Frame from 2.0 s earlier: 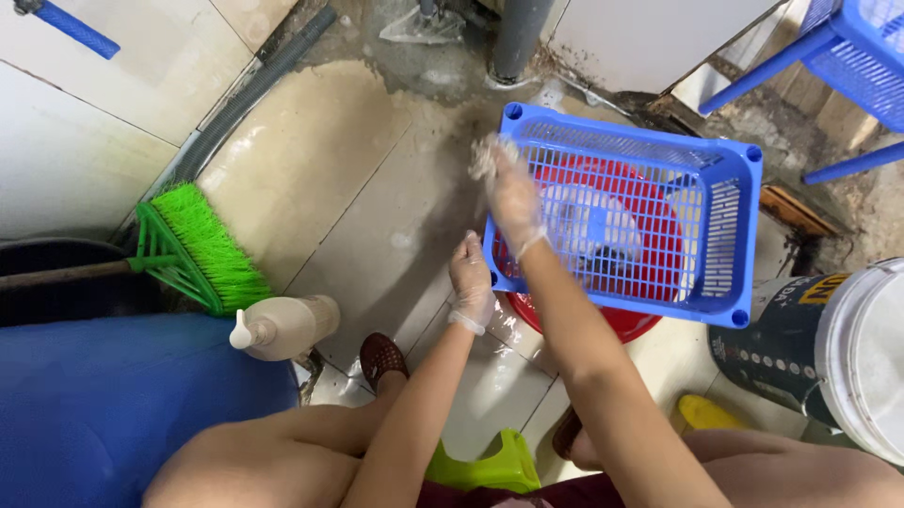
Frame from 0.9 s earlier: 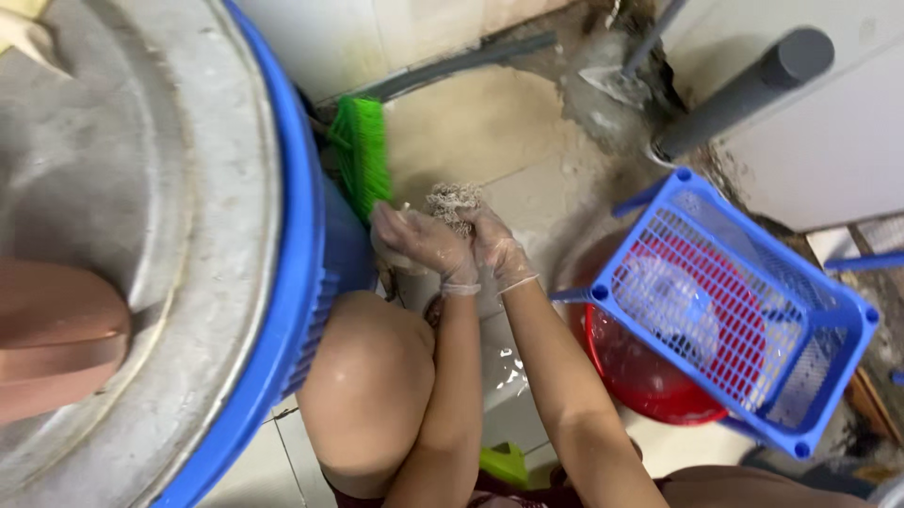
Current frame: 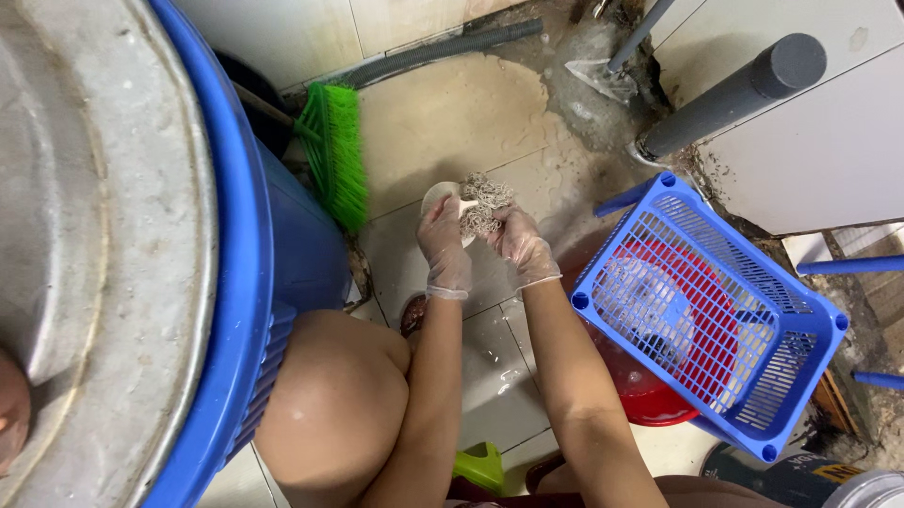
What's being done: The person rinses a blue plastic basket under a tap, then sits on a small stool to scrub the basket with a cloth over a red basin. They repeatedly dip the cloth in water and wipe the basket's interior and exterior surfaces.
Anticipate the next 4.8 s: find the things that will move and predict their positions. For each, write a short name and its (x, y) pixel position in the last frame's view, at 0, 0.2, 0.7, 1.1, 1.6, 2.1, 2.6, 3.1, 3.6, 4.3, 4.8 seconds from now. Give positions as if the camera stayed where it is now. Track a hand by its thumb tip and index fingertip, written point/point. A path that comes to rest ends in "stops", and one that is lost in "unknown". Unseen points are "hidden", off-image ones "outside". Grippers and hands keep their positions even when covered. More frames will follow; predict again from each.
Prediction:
whitish mesh scrubbing cloth: (484, 203) (487, 205) (483, 202) (543, 203) (627, 257) (635, 275) (678, 286) (693, 327) (671, 348) (675, 346) (691, 334)
white pump soap bottle: (446, 212) (447, 206) (446, 211) (429, 210) (390, 238) stops
left hand: (452, 201)/(450, 196) (457, 193)/(458, 190) (455, 199)/(455, 197) (425, 198)/(427, 195) (382, 220)/(386, 204) (484, 220)/(490, 214) (682, 309)/(683, 275) (685, 334)/(681, 340) (673, 336)/(679, 327) (693, 306)/(679, 294) (675, 334)/(687, 336)
right hand: (496, 212)/(489, 193) (497, 215)/(489, 194) (496, 206)/(479, 192) (558, 202)/(542, 187) (651, 251)/(631, 236) (660, 260)/(639, 245) (691, 300)/(675, 271) (714, 325)/(713, 297) (721, 336)/(685, 318) (672, 348)/(681, 335) (730, 341)/(689, 319)

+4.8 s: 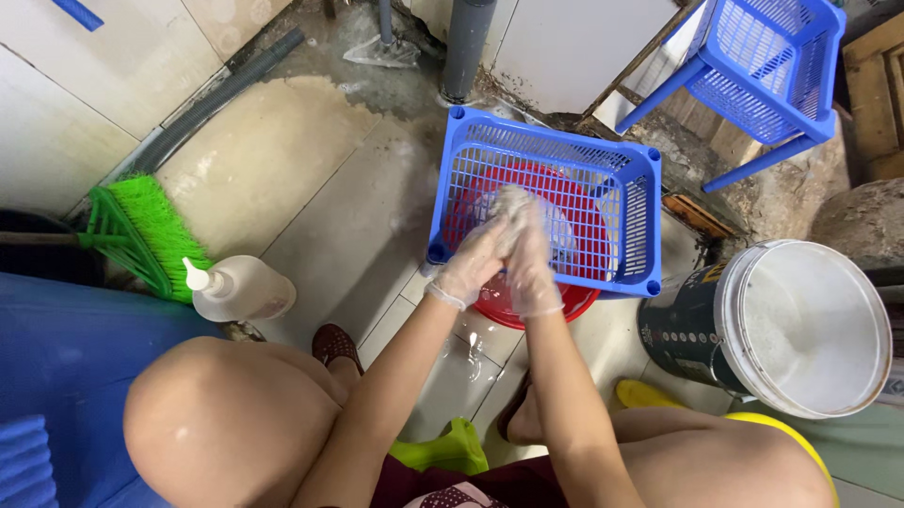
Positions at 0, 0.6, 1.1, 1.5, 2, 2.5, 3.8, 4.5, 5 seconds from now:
blue plastic basket with legs: (548, 205) (548, 205) (548, 205) (548, 205) (548, 205) (548, 205) (547, 184) (543, 192) (547, 186)
whitish mesh scrubbing cloth: (513, 212) (460, 199) (508, 221) (487, 206) (480, 218) (491, 235) (413, 214) (430, 230) (455, 248)
left hand: (500, 219)/(516, 215) (476, 205)/(489, 200) (473, 198)/(493, 197) (490, 210)/(500, 200) (475, 211)/(502, 199) (496, 222)/(510, 218) (406, 216)/(422, 206) (393, 217)/(433, 218) (409, 209)/(444, 210)
right hand: (536, 200)/(507, 200) (474, 226)/(479, 198) (534, 203)/(516, 199) (485, 195)/(480, 198) (472, 202)/(490, 167) (492, 211)/(500, 185) (422, 224)/(423, 203) (440, 236)/(423, 214) (457, 255)/(459, 232)

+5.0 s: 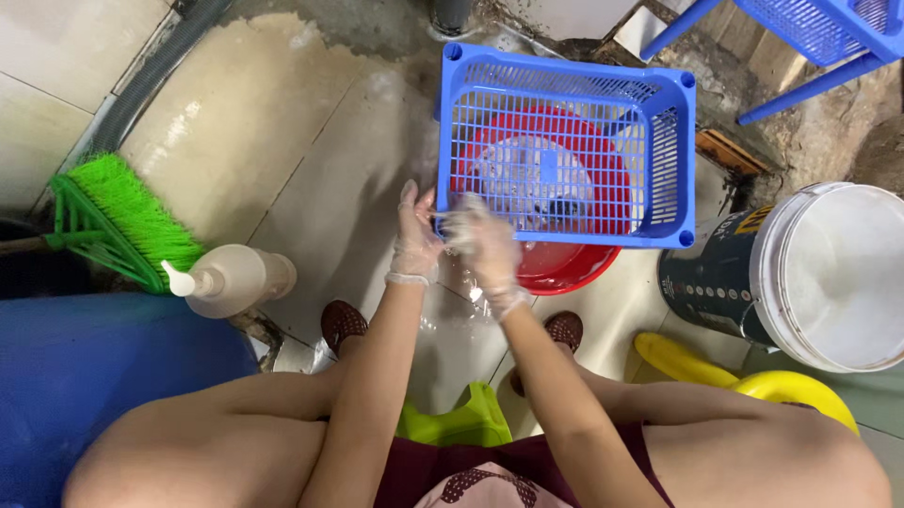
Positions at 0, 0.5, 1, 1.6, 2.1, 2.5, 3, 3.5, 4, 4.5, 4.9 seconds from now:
blue plastic basket with legs: (565, 147) (582, 147) (573, 147) (570, 153) (575, 156) (575, 163) (575, 168) (568, 167) (573, 167) (582, 164) (578, 175)
whitish mesh scrubbing cloth: (463, 226) (454, 202) (445, 201) (454, 212) (462, 163) (453, 204) (437, 224) (465, 139) (463, 230) (470, 230) (479, 243)
left hand: (409, 182)/(449, 181) (440, 188)/(451, 185) (413, 180)/(452, 185) (400, 184)/(452, 181) (405, 191)/(455, 191) (410, 189)/(455, 189) (404, 195)/(446, 199) (402, 196)/(452, 191) (446, 200)/(461, 193) (449, 197)/(459, 199) (447, 194)/(464, 200)
right hand: (466, 234)/(468, 208) (446, 220)/(454, 188) (441, 245)/(420, 203) (454, 217)/(461, 195) (462, 172)/(464, 148) (459, 212)/(455, 194) (450, 245)/(439, 227) (475, 110)/(469, 109) (475, 236)/(464, 231) (485, 244)/(472, 242) (492, 249)/(477, 242)

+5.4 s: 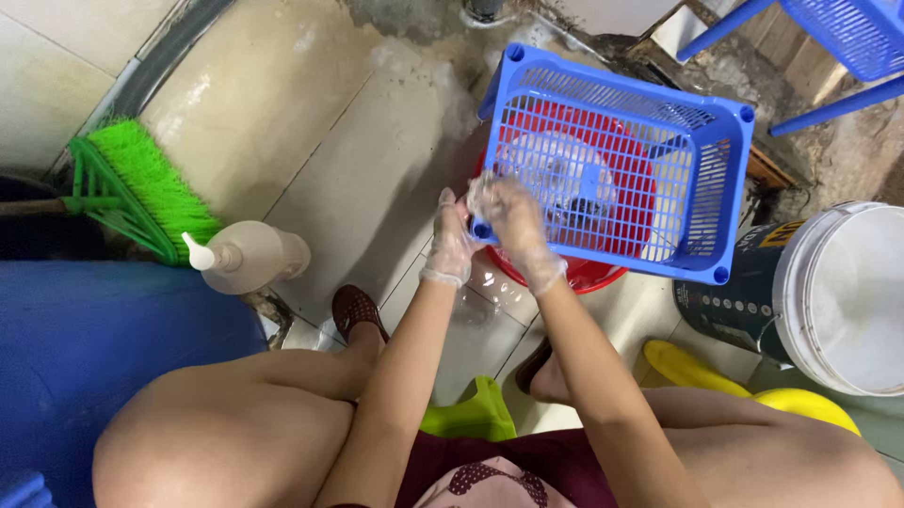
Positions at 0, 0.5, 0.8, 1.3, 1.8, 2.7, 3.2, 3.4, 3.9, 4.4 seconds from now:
blue plastic basket with legs: (613, 165) (612, 171) (610, 168) (609, 167) (611, 170) (599, 164) (614, 183) (605, 179) (599, 185) (613, 201)
whitish mesh scrubbing cloth: (483, 195) (479, 182) (474, 204) (476, 209) (478, 208) (559, 241) (505, 177) (473, 189) (468, 140) (505, 113)
left hand: (446, 194)/(486, 191) (440, 193)/(484, 187) (440, 192)/(482, 185) (442, 190)/(482, 183) (443, 194)/(486, 189) (441, 189)/(471, 187) (459, 195)/(486, 202) (452, 183)/(458, 174) (443, 190)/(467, 198) (461, 196)/(467, 215)
right hand: (480, 201)/(483, 199) (470, 186)/(482, 183) (463, 209)/(476, 205) (466, 211)/(485, 203) (468, 204)/(489, 200) (549, 240)/(549, 240) (506, 175)/(509, 162) (471, 202)/(469, 176) (465, 150)/(469, 124) (511, 84)/(498, 76)

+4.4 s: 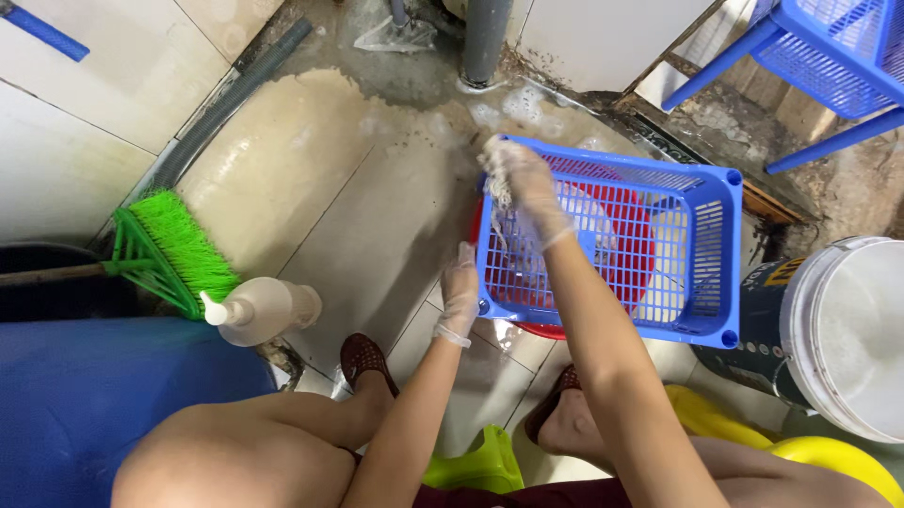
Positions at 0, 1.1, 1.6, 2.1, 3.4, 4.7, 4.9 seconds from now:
blue plastic basket with legs: (612, 241) (609, 246) (601, 242) (593, 228) (599, 240) stops
whitish mesh scrubbing cloth: (499, 169) (549, 223) (501, 196) (486, 129) (553, 154) (542, 153) (530, 156)
left hand: (465, 246)/(473, 262) (548, 212)/(544, 193) (470, 197)/(478, 206) (451, 199)/(479, 198) (482, 193)/(477, 185) (483, 170)/(473, 161) (483, 172)/(473, 164)
right hand: (502, 145)/(490, 138) (582, 202)/(543, 195) (492, 201)/(497, 176) (486, 141)/(485, 134) (547, 133)/(561, 135) (536, 149)/(535, 138) (529, 172)/(526, 146)

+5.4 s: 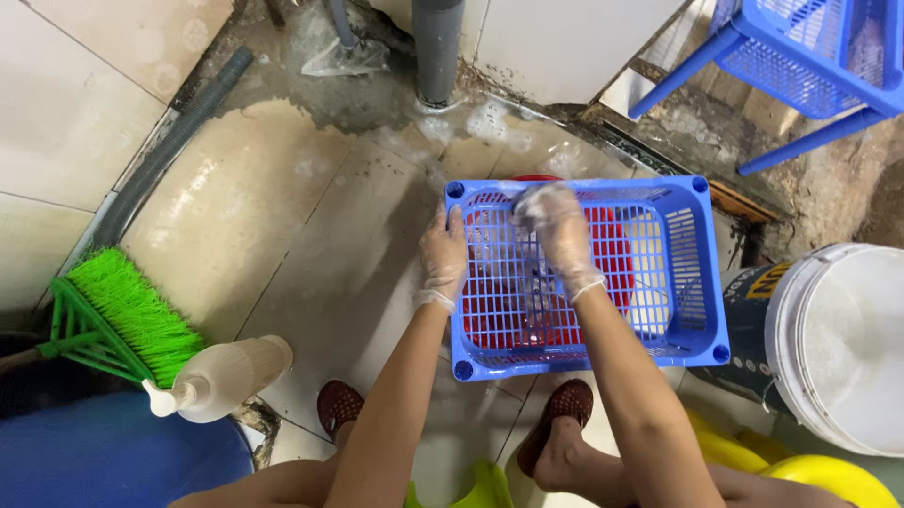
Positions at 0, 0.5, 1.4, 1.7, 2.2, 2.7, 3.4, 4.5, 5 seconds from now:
blue plastic basket with legs: (586, 277) (586, 270) (585, 265) stops
whitish mesh scrubbing cloth: (535, 206) (473, 190) (470, 186) (516, 175) (560, 170) (494, 177) (473, 169) (472, 247) (480, 229)
right hand: (533, 203)/(525, 205) (474, 200)/(471, 184) (468, 189)/(467, 179) (513, 175)/(515, 162) (563, 162)/(571, 142) (487, 176)/(493, 165) (459, 165)/(469, 160) (471, 256)/(464, 229) (491, 215)/(498, 203)

